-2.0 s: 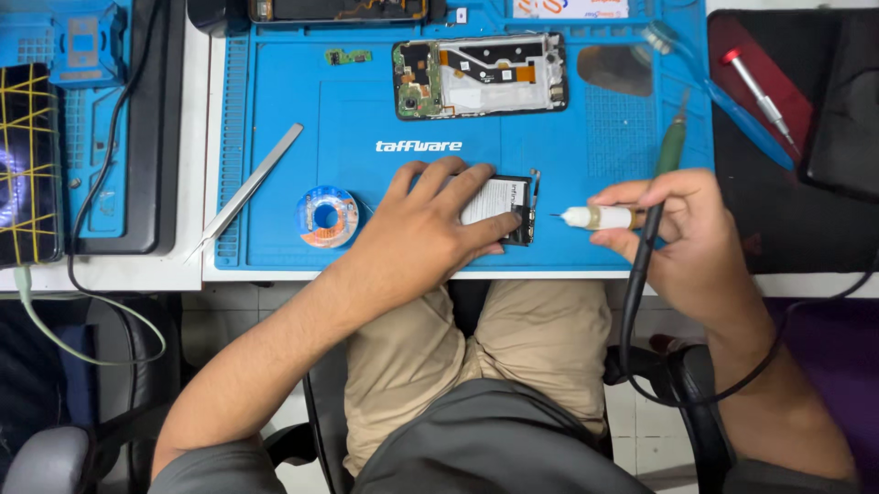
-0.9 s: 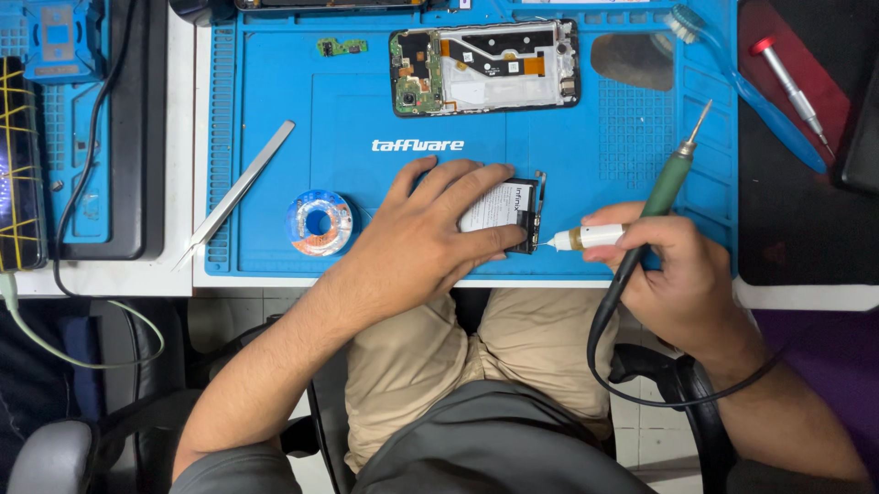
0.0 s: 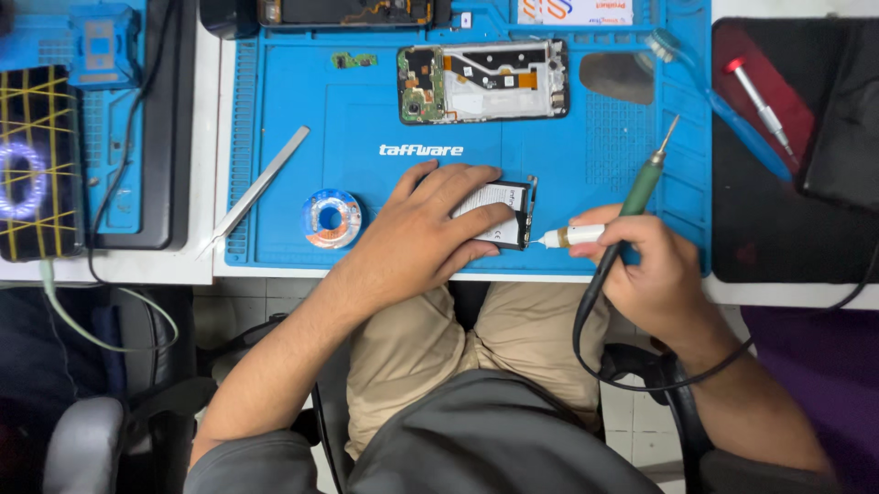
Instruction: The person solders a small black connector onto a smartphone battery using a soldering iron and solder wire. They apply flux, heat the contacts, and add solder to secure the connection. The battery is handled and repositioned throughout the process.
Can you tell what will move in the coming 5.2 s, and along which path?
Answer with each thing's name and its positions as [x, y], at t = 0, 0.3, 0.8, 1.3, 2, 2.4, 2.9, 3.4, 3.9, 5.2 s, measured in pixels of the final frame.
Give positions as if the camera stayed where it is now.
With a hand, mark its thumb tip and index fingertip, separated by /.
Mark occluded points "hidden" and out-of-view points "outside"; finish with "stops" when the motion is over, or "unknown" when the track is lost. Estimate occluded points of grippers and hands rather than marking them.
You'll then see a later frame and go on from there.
smartphone battery: [489, 210] [486, 217] [480, 222] [480, 222] [474, 223] [465, 212] [460, 214] [462, 213] [471, 205] [497, 198]
green-handled soldering iron: [632, 213] [630, 220] [630, 222] [773, 151] [541, 193] [567, 195] [533, 221] [593, 185] [651, 234] [549, 201]
small white flux bottle: [577, 236] [572, 242] [574, 242] [668, 162] [644, 140] stops
left hand: [493, 256]/[508, 216] [494, 260]/[508, 213] [440, 257]/[464, 226] [413, 294]/[420, 263] [417, 291]/[426, 277] [438, 285]/[438, 272] [439, 294]/[439, 276] [473, 280]/[471, 267] [484, 285]/[494, 259] [438, 274]/[456, 221]
right hand: [578, 244]/[605, 232] [588, 246]/[607, 240] [592, 247]/[602, 242] [673, 194]/[715, 174] [495, 262]/[521, 207] [505, 264]/[536, 221] [483, 292]/[517, 254] [536, 228]/[568, 209] [662, 253]/[635, 221] [525, 259]/[518, 214]

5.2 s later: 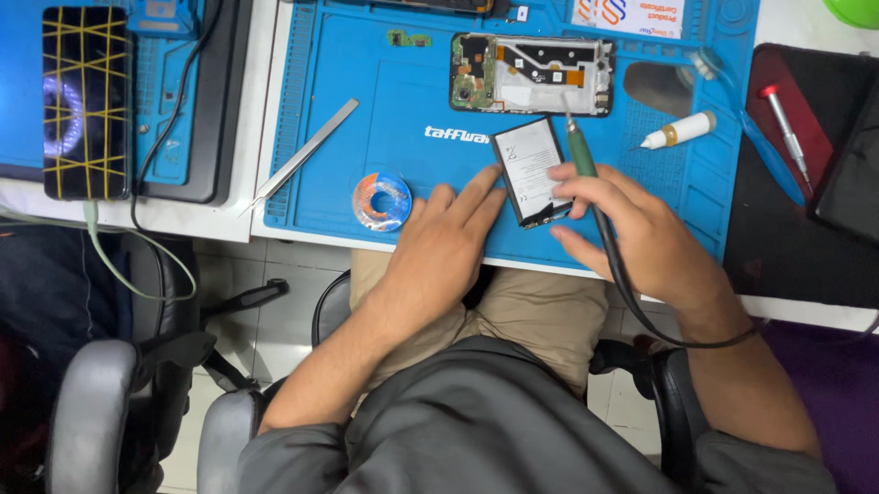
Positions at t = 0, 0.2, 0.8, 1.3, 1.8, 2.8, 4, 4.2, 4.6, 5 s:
smartphone battery: [534, 172] [532, 173] [548, 187] [546, 182] stops
green-handled soldering iron: [589, 180] [601, 166] [594, 188] [589, 167] [617, 236] [596, 216] [593, 224] stops
left hand: [467, 239]/[493, 189] [474, 221]/[489, 178] [476, 202]/[496, 150] [469, 240]/[460, 227] [478, 252]/[474, 240] [478, 248]/[470, 239] [484, 243]/[476, 234] stops
right hand: [556, 233]/[558, 189] [561, 215]/[569, 173] [538, 238]/[564, 190] [557, 206]/[562, 171] [575, 248]/[592, 226] [553, 229]/[583, 200] [549, 236]/[581, 208] stops

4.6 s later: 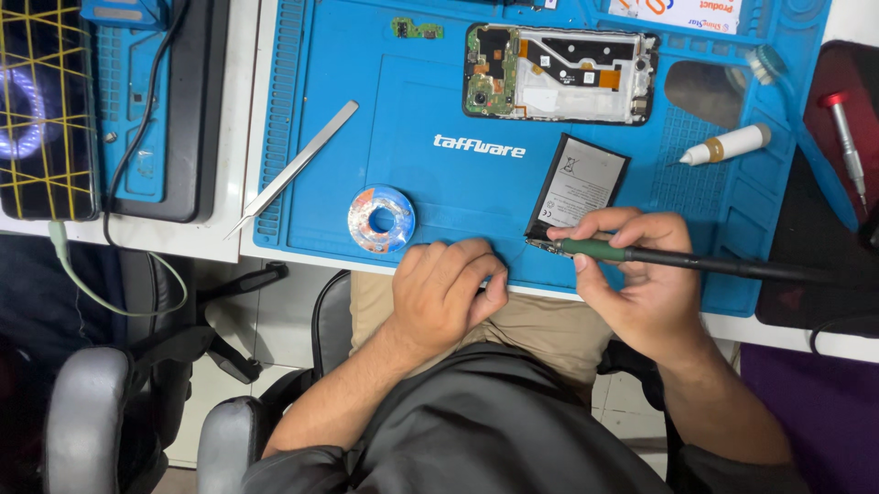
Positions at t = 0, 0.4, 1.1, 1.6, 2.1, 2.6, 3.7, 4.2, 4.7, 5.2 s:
smartphone battery: [577, 191] [577, 191] [577, 191] [577, 191] [577, 191] [577, 191] [541, 227] [527, 236] stops
green-handled soldering iron: [629, 254] [626, 254] [626, 255] [625, 256] [622, 257] [657, 261] [786, 284] [721, 291] [655, 238] [685, 246]
solder wire spool: [380, 220] [380, 220] [380, 220] [380, 220] [380, 220] [380, 220] [404, 165] [414, 189] stops
left hand: [504, 269]/[495, 262] [503, 270]/[497, 262] [506, 270]/[497, 263] [506, 268]/[497, 261] [506, 270]/[498, 261] [485, 267]/[487, 249] [508, 266]/[524, 188] [522, 219]/[534, 201] [563, 253]/[543, 243] [554, 263]/[561, 254]
right hand: [577, 261]/[616, 237] [577, 262]/[614, 240] [576, 262]/[612, 239] [576, 262]/[615, 240] [574, 264]/[609, 243] [606, 259]/[652, 247] [751, 269]/[752, 248] [669, 286]/[678, 269] [583, 269]/[632, 248] [614, 263]/[667, 256]

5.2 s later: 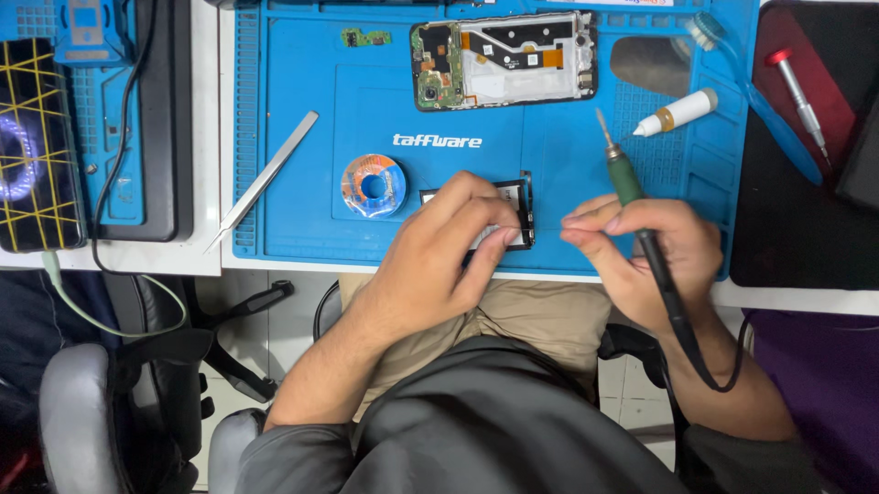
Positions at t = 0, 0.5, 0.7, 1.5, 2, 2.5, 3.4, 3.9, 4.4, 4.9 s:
green-handled soldering iron: [635, 206] [704, 232] [672, 260] [630, 301] [658, 294] [668, 294] [680, 292] [659, 301] [631, 306] [621, 301]
left hand: [506, 235]/[510, 225] [527, 271]/[533, 250] [506, 269]/[511, 250] [493, 273]/[507, 248] [511, 257]/[514, 237] [541, 271]/[550, 247] [524, 269]/[538, 246] [512, 265]/[510, 253] [508, 267]/[517, 251] [509, 271]/[520, 249]
right hand: [574, 233]/[617, 217] [679, 249]/[682, 220] [646, 260]/[654, 244] [583, 285]/[613, 275] [608, 278]/[638, 265] [622, 271]/[654, 261] [630, 270]/[661, 265] [612, 279]/[641, 273] [584, 286]/[616, 283] [571, 280]/[604, 273]

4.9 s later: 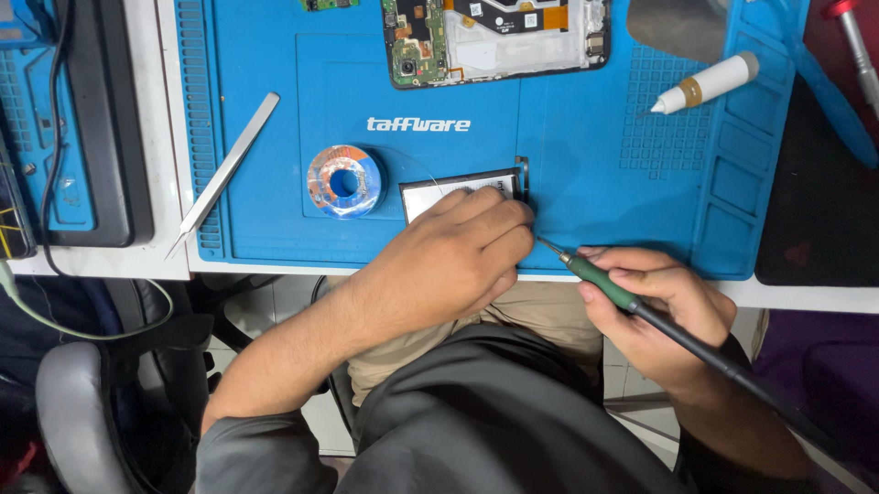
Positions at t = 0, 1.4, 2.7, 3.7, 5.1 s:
green-handled soldering iron: [636, 306] [623, 304] [624, 305] [627, 303] [806, 276]
right hand: [579, 280]/[617, 275] [571, 282]/[608, 275] [572, 283]/[605, 275] [573, 281]/[609, 274] [750, 249]/[795, 243]

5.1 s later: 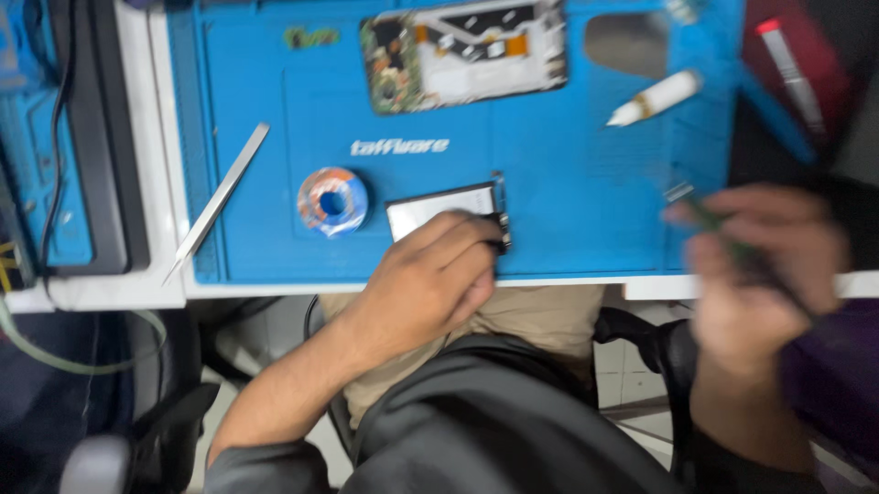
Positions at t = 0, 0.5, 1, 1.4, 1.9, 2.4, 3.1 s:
smartphone battery: [444, 217] [461, 230] [461, 230] [464, 230] [460, 225] [455, 219] [485, 210]
green-handled soldering iron: [742, 254] [740, 253] [738, 251] [736, 250] [502, 203] [478, 155] [509, 101]
solder wire spool: [332, 202] [332, 202] [332, 202] [332, 202] [317, 210] [304, 221] [304, 221]
left hand: [489, 276]/[488, 261] [482, 267]/[479, 259] [459, 277]/[445, 274] [454, 270]/[458, 227] [452, 264]/[453, 195] [402, 275]/[404, 219] [440, 280]/[433, 244]

